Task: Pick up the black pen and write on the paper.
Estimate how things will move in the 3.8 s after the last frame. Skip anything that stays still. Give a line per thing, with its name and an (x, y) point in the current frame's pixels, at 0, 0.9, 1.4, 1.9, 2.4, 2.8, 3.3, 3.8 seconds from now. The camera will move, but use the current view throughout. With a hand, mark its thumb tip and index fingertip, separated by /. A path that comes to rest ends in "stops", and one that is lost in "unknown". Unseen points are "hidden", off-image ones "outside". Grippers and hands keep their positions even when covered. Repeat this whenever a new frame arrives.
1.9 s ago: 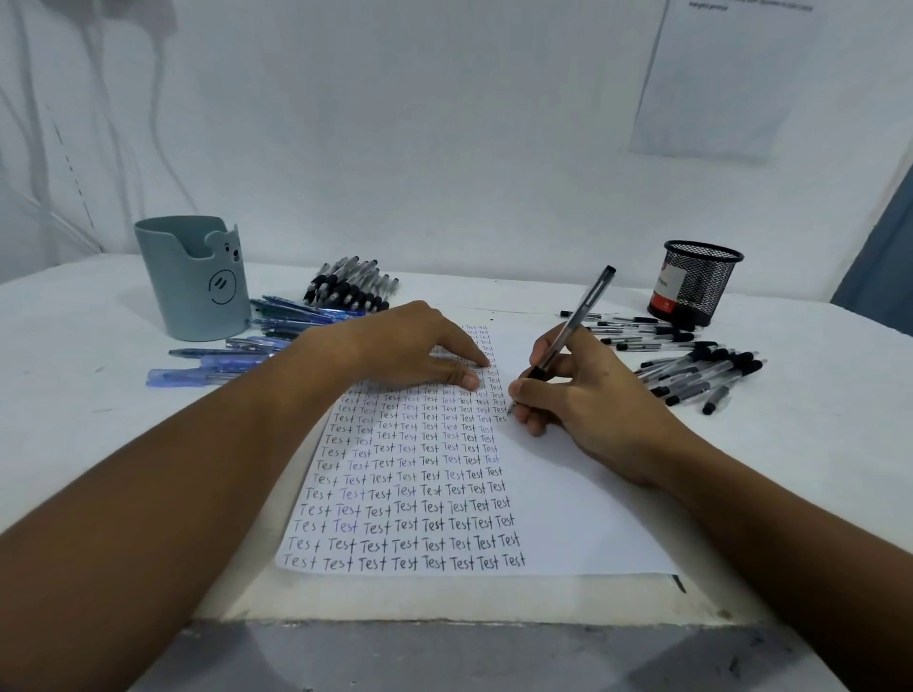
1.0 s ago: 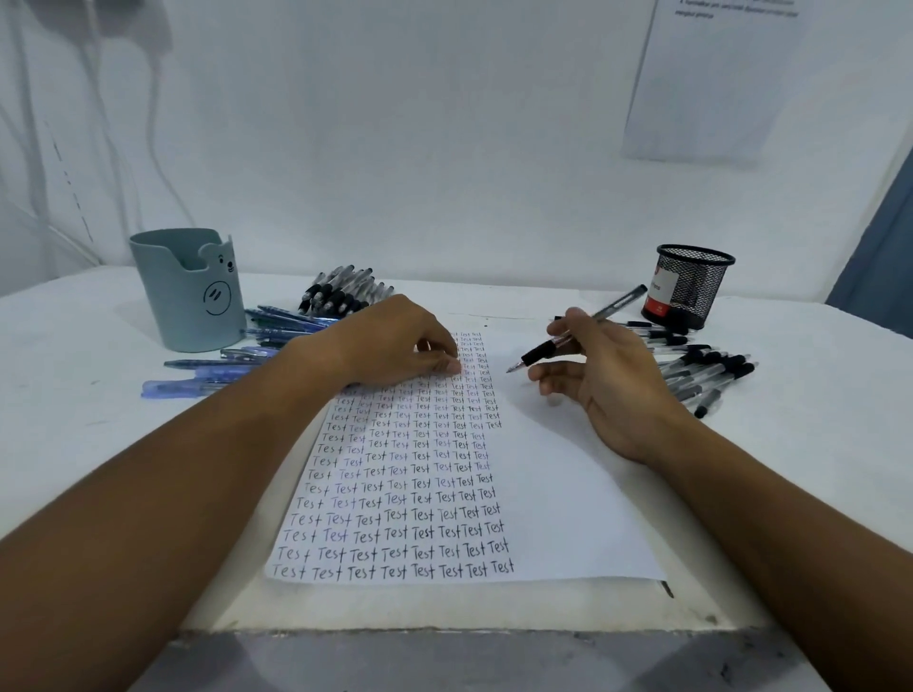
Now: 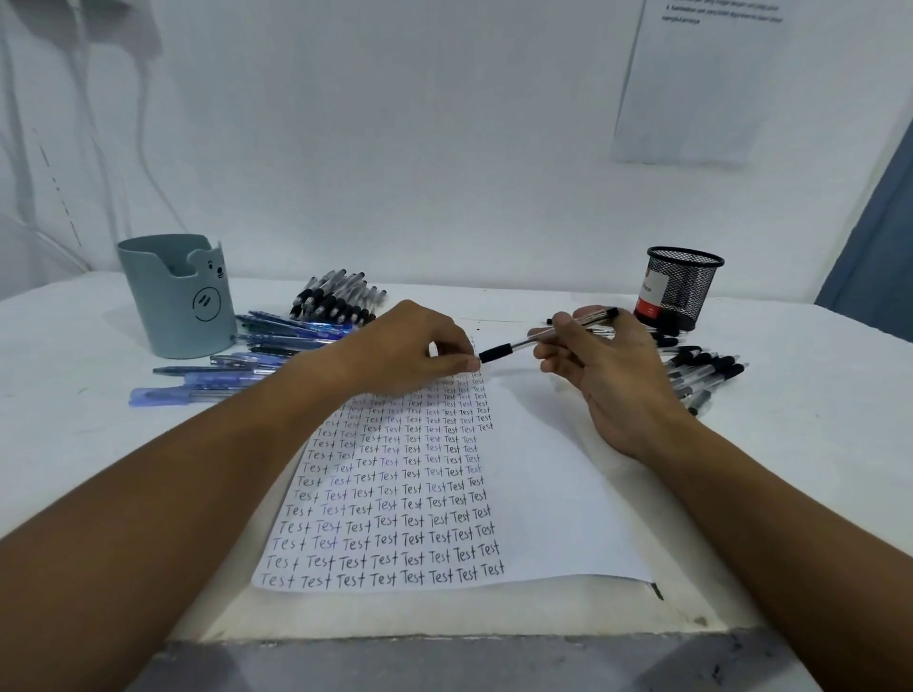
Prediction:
clear pen with black grip: (546, 335) (342, 287) hidden hidden hidden hidden hidden hidden
clear pen with black grip: hidden (611, 372) (565, 369) (545, 330) (581, 316) (543, 351) (535, 359) (534, 360)
left hand: (479, 360)/(476, 361) (334, 297)/(320, 311) (345, 303)/(322, 313) (434, 347)/(431, 346) (454, 372)/(458, 365) (467, 383)/(479, 374) stops
right hand: (557, 313)/(557, 320) (608, 373)/(582, 358) (550, 361)/(517, 351) (542, 328)/(506, 283) (585, 282)/(565, 303) (495, 388)/(514, 363) (490, 410)/(503, 387) (489, 408)/(504, 387)

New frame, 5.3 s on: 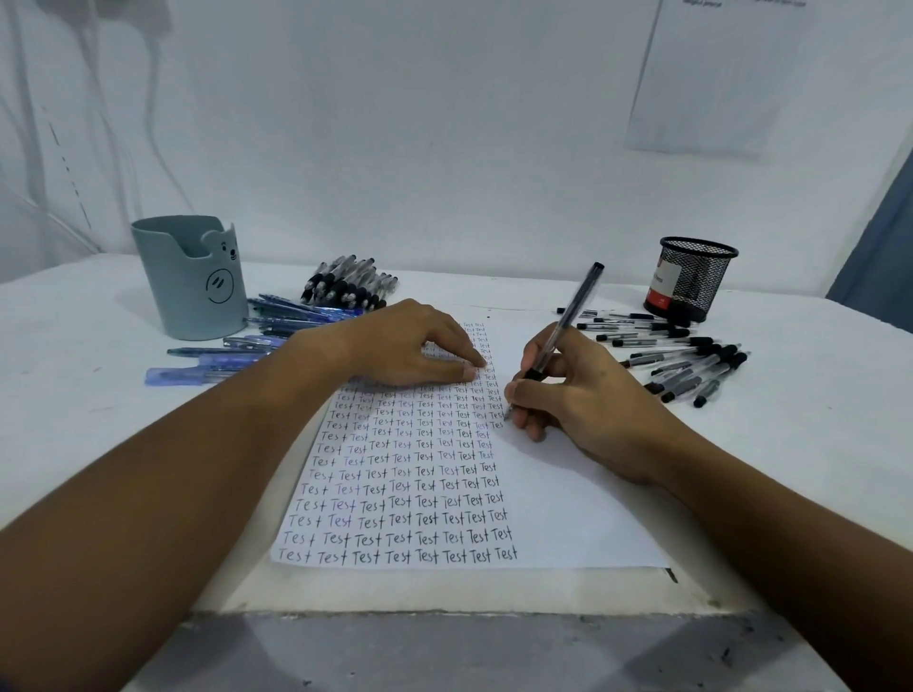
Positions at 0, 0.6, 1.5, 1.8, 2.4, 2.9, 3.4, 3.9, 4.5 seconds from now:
clear pen with black grip: (555, 340) (567, 335) (572, 297) (557, 297) (525, 281) (386, 268) (372, 280) hidden hidden
left hand: (478, 369)/(489, 361) (465, 362)/(472, 355) (470, 355)/(465, 349) (478, 349)/(465, 346) (472, 312)/(457, 324) (373, 282)/(356, 300) (361, 293)/(343, 303) (379, 304)/(348, 299) (420, 309)/(393, 315)
right hand: (509, 388)/(528, 369) (518, 379)/(537, 357) (554, 294)/(552, 301) (539, 299)/(537, 301) (530, 287)/(531, 301) (591, 345)/(576, 333) (610, 343)/(600, 334) (581, 336)/(562, 328) (579, 330)/(552, 317)

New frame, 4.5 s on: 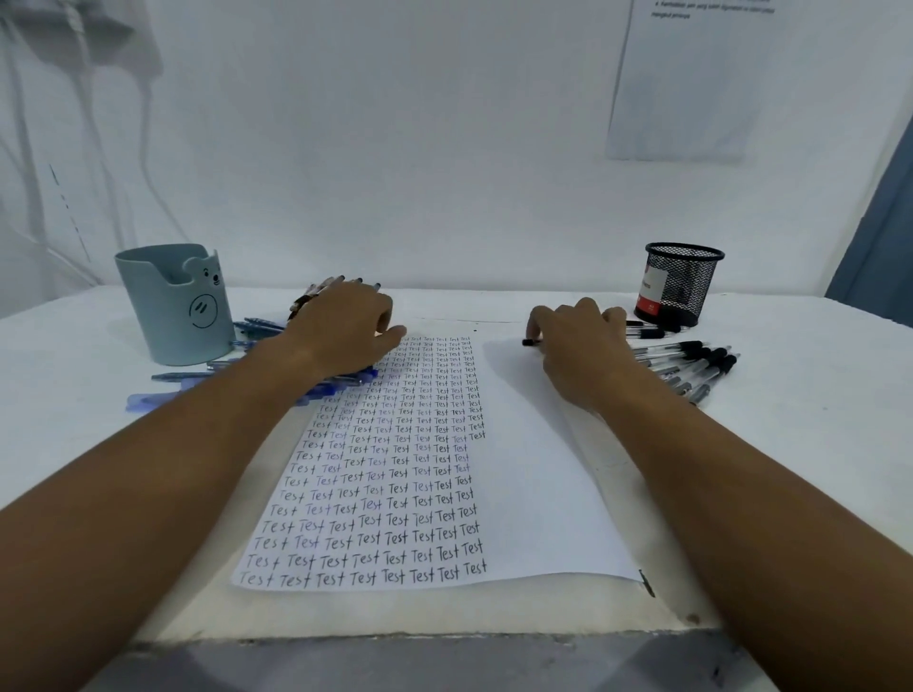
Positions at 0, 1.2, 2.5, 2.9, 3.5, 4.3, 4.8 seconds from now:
clear pen with black grip: (568, 341) (535, 354) (536, 368) (535, 366) (539, 363) (543, 364) (546, 311)
left hand: (403, 325)/(376, 332) (460, 400)/(486, 381) (458, 398)/(478, 375) (460, 398)/(478, 376) (457, 400)/(477, 376) (457, 397)/(475, 374) (424, 352)/(427, 350)
right hand: (563, 339)/(537, 328) (516, 339)/(535, 334) (485, 420)/(505, 387) (489, 419)/(506, 385) (492, 420)/(509, 387) (493, 416)/(512, 384) (531, 302)/(524, 325)

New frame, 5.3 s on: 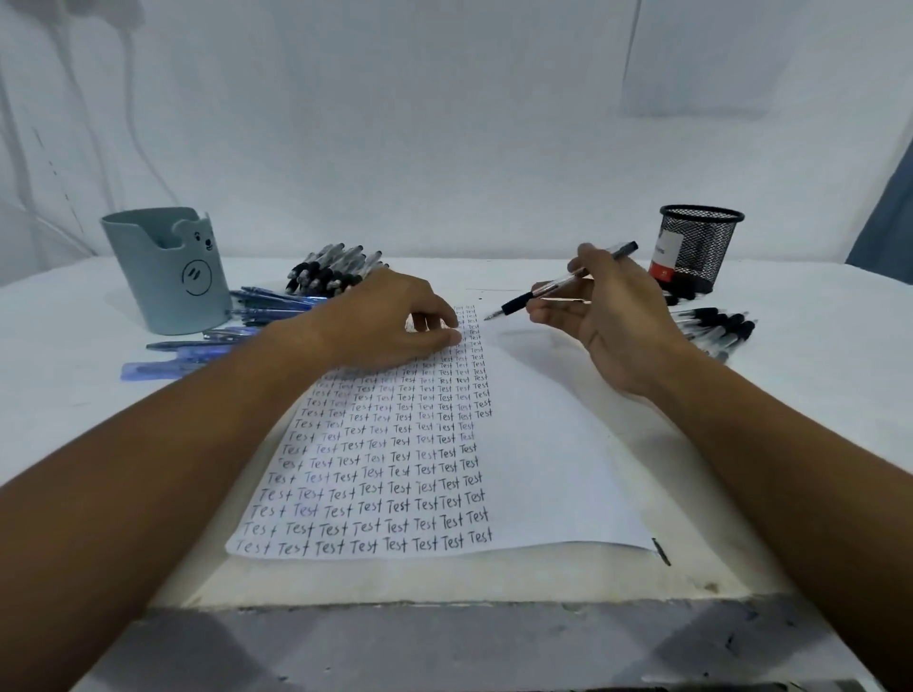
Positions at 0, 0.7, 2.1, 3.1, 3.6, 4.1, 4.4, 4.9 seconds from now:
clear pen with black grip: (562, 281) (543, 282) (342, 265) hidden hidden hidden hidden hidden
clear pen with black grip: hidden hidden hidden (570, 327) (559, 331) (559, 251) (597, 294) (564, 283)
left hand: (460, 332)/(457, 324) (470, 321)/(467, 326) (330, 268)/(310, 287) (401, 291)/(370, 327) (399, 293)/(366, 336) (431, 307)/(427, 314) (449, 333)/(456, 327) (464, 346)/(472, 335)
right hand: (575, 251)/(571, 268) (550, 250)/(541, 280) (607, 331)/(591, 314) (563, 330)/(522, 320) (561, 334)/(531, 323) (553, 252)/(545, 233) (597, 271)/(580, 213) (559, 246)/(552, 277)

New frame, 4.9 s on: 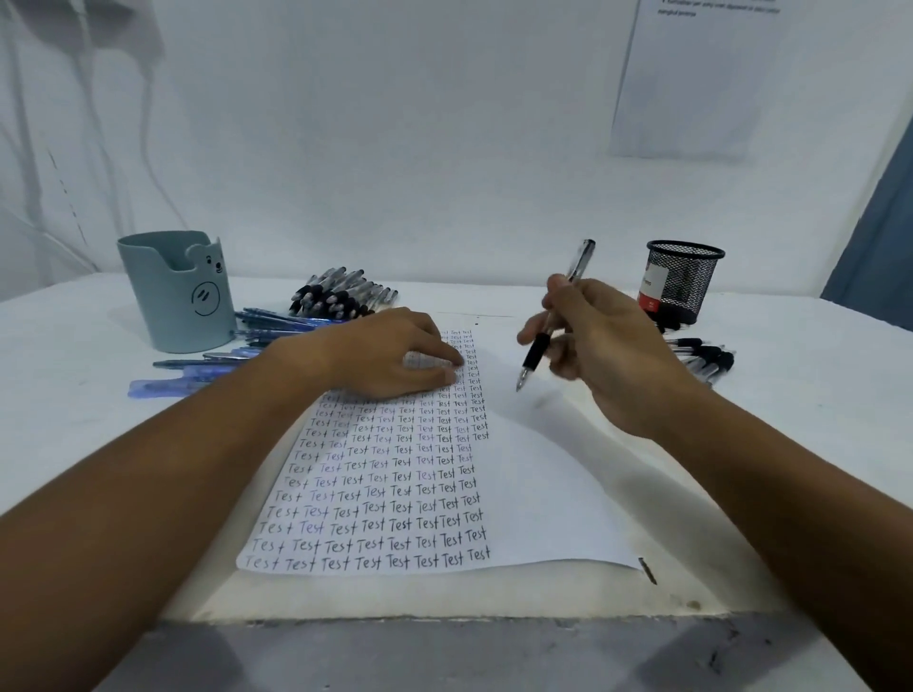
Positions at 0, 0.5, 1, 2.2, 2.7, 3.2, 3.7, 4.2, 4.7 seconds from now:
clear pen with black grip: (556, 314) (542, 361) (537, 362) (542, 357) (547, 359) (546, 362) (552, 316) (547, 327) (535, 329)
left hand: (461, 371)/(468, 360) (461, 379)/(475, 361) (460, 379)/(473, 363) (464, 381)/(473, 363) (459, 381)/(473, 364) (458, 381)/(472, 364) (444, 358)/(449, 354) (452, 355)/(450, 353) (474, 368)/(464, 364)
right hand: (552, 280)/(545, 308) (490, 411)/(512, 373) (488, 417)/(512, 384) (495, 417)/(513, 384) (498, 415)/(519, 382) (497, 415)/(517, 385) (512, 320)/(521, 333) (545, 304)/(554, 305) (548, 298)/(564, 299)

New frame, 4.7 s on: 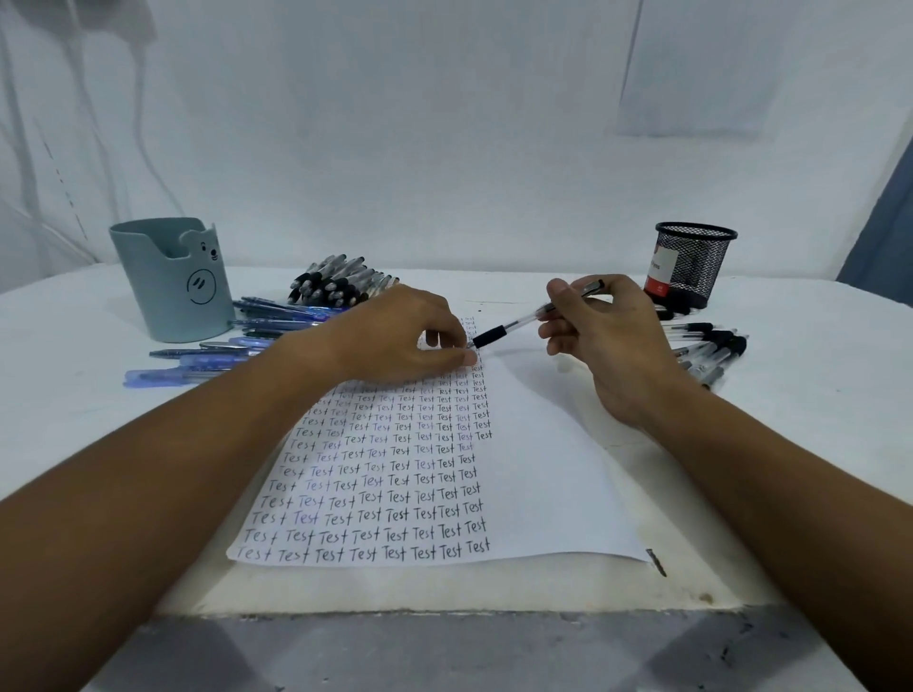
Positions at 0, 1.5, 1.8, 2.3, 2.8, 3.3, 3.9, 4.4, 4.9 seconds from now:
clear pen with black grip: (539, 314) (364, 287) hidden hidden hidden hidden hidden hidden hidden
clear pen with black grip: hidden hidden hidden hidden hidden hidden hidden (610, 355) (576, 329)
left hand: (477, 355)/(466, 351) (350, 291)/(332, 303) (362, 297)/(336, 302) (407, 310)/(399, 301) (381, 301)/(366, 327) (386, 308)/(373, 324) (375, 290)/(352, 313) (375, 288)/(352, 315) (409, 305)/(399, 326)
right hand: (553, 282)/(570, 283) (589, 361)/(577, 327) (598, 352)/(582, 326) (609, 354)/(585, 341) (602, 354)/(577, 342) (600, 353)/(577, 343) (599, 354)/(577, 344) (580, 359)/(559, 347) (572, 321)/(541, 301)

